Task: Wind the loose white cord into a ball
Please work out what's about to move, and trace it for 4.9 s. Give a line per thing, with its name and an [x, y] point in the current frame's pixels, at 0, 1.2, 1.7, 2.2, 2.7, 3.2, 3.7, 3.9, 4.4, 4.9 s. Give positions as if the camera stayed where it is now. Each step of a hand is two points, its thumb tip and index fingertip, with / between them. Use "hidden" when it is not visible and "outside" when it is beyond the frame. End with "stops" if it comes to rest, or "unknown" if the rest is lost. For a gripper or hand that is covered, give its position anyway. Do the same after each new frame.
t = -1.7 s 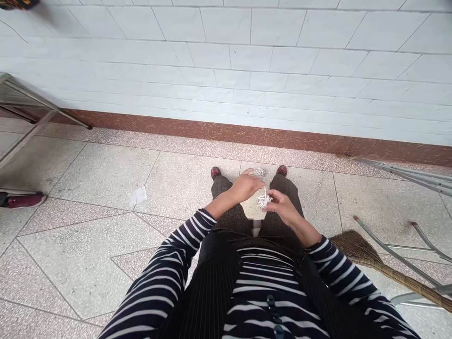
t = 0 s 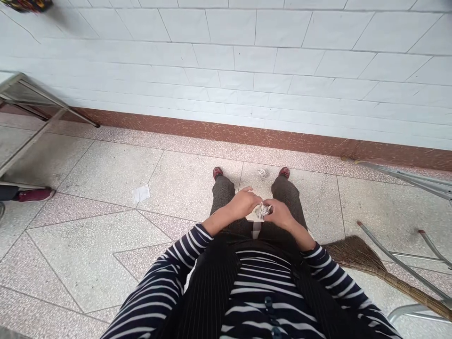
ball of white cord with loose tail: [263, 211] [273, 183] [278, 202] [321, 194] [343, 200] [397, 216] [282, 164] [290, 157] [287, 160] [268, 186]
left hand: [261, 203]/[259, 210] [265, 200]/[261, 208] [262, 198]/[260, 205] [250, 165]/[251, 168] [243, 156]/[250, 156] [226, 155]/[231, 153] [278, 167]/[283, 164] [279, 174]/[282, 180] [267, 194]/[260, 204] [262, 180]/[262, 187]
right hand: [266, 216]/[264, 209] [274, 190]/[274, 179] [277, 211]/[278, 193] [316, 207]/[314, 181] [340, 210]/[337, 183] [401, 225]/[389, 193] [277, 171]/[280, 158] [286, 165]/[290, 155] [283, 167]/[286, 156] [264, 194]/[268, 184]

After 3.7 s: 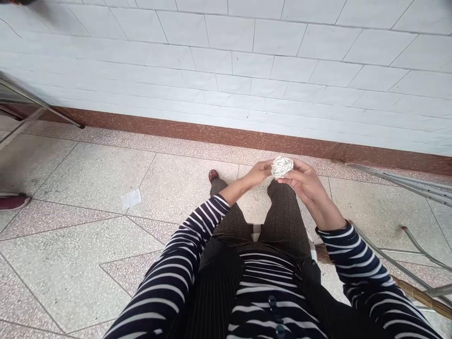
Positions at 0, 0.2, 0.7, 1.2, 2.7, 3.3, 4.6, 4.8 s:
ball of white cord with loose tail: [282, 167] [290, 160] [286, 162] [268, 188] [293, 190] [309, 188] [282, 180] [289, 172]
left hand: [277, 169]/[282, 167] [280, 176]/[282, 182] [267, 196]/[261, 206] [262, 182]/[261, 189] [246, 173]/[248, 174] [230, 158]/[235, 160] [269, 188]/[270, 194] [269, 204]/[264, 211]
right hand: [280, 173]/[281, 161] [287, 167]/[290, 157] [282, 169]/[284, 158] [266, 196]/[268, 186] [294, 201]/[295, 180] [311, 201]/[315, 177] [284, 187]/[284, 176] [284, 178]/[291, 171]

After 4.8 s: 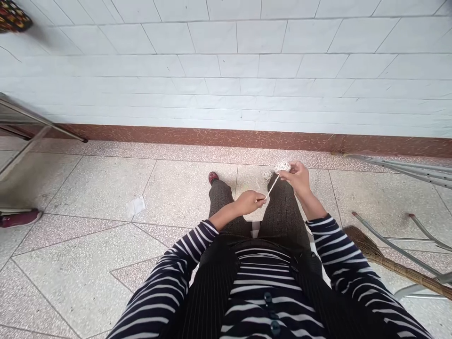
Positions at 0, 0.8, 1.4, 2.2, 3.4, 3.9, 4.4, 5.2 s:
ball of white cord with loose tail: [282, 167] [272, 179] [268, 178] [268, 175] [274, 178] [266, 200] [266, 190] [293, 187]
left hand: [265, 201]/[261, 208] [256, 193]/[254, 201] [255, 188]/[254, 192] [253, 201]/[255, 206] [261, 203]/[261, 210] [260, 193]/[262, 196] [260, 173]/[264, 174] [245, 175]/[247, 180]
right hand: [277, 173]/[284, 166] [270, 185]/[274, 178] [266, 186]/[272, 176] [267, 181]/[269, 172] [270, 184]/[275, 174] [268, 206]/[262, 197] [267, 197]/[265, 175] [294, 192]/[288, 174]

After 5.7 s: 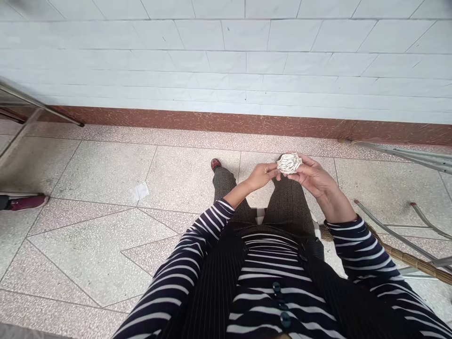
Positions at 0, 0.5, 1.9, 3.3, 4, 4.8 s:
ball of white cord with loose tail: [289, 164] [296, 146] [268, 183] [275, 188] [288, 183] [296, 172]
left hand: [281, 171]/[279, 178] [267, 181]/[267, 187] [261, 173]/[257, 179] [261, 171]/[260, 176] [230, 103]/[236, 107] [251, 168]/[256, 158]
right hand: [290, 169]/[288, 154] [294, 149]/[300, 140] [271, 190]/[267, 180] [280, 193]/[272, 180] [293, 193]/[279, 171] [295, 181]/[291, 164]

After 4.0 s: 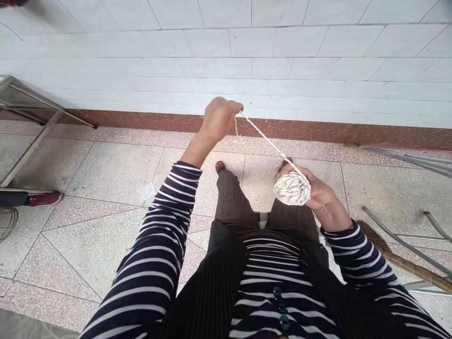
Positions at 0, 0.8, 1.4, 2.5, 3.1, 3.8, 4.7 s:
ball of white cord with loose tail: [292, 188] [300, 177] [296, 163] [282, 168] [272, 179] [299, 146] [353, 127]
left hand: [235, 108]/[241, 112] [255, 172]/[260, 162] [268, 172]/[269, 178] [261, 175]/[261, 183] [262, 177]/[264, 183] [267, 179]/[270, 183] [253, 166]/[254, 167]
right hand: [297, 199]/[283, 177] [300, 187]/[295, 169] [294, 172]/[298, 161] [286, 176]/[280, 156] [270, 185]/[272, 176] [296, 150]/[303, 147] [348, 140]/[362, 116]

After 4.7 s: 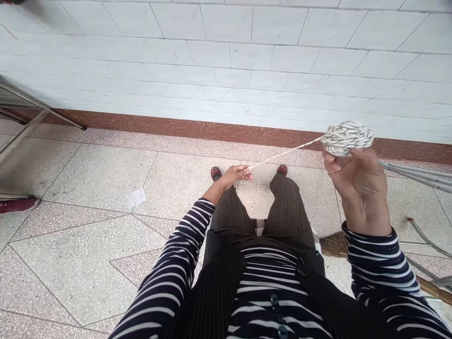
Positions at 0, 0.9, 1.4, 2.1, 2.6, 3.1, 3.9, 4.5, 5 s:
ball of white cord with loose tail: [347, 137] [282, 154] [293, 158] [289, 172] [276, 176] [288, 161] [277, 194] [305, 161] [385, 108]
left hand: [251, 172]/[252, 173] [278, 171]/[280, 168] [267, 197]/[269, 202] [270, 185]/[265, 194] [265, 193]/[259, 201] [260, 186]/[258, 192] [270, 185]/[272, 189] [253, 179]/[252, 185] [260, 174]/[260, 178]
right hand: [344, 149]/[355, 128] [281, 160]/[286, 150] [289, 164]/[297, 155] [287, 180]/[291, 169] [275, 181]/[277, 172] [285, 168]/[295, 156] [278, 204]/[276, 190] [300, 175]/[305, 151] [365, 128]/[414, 81]

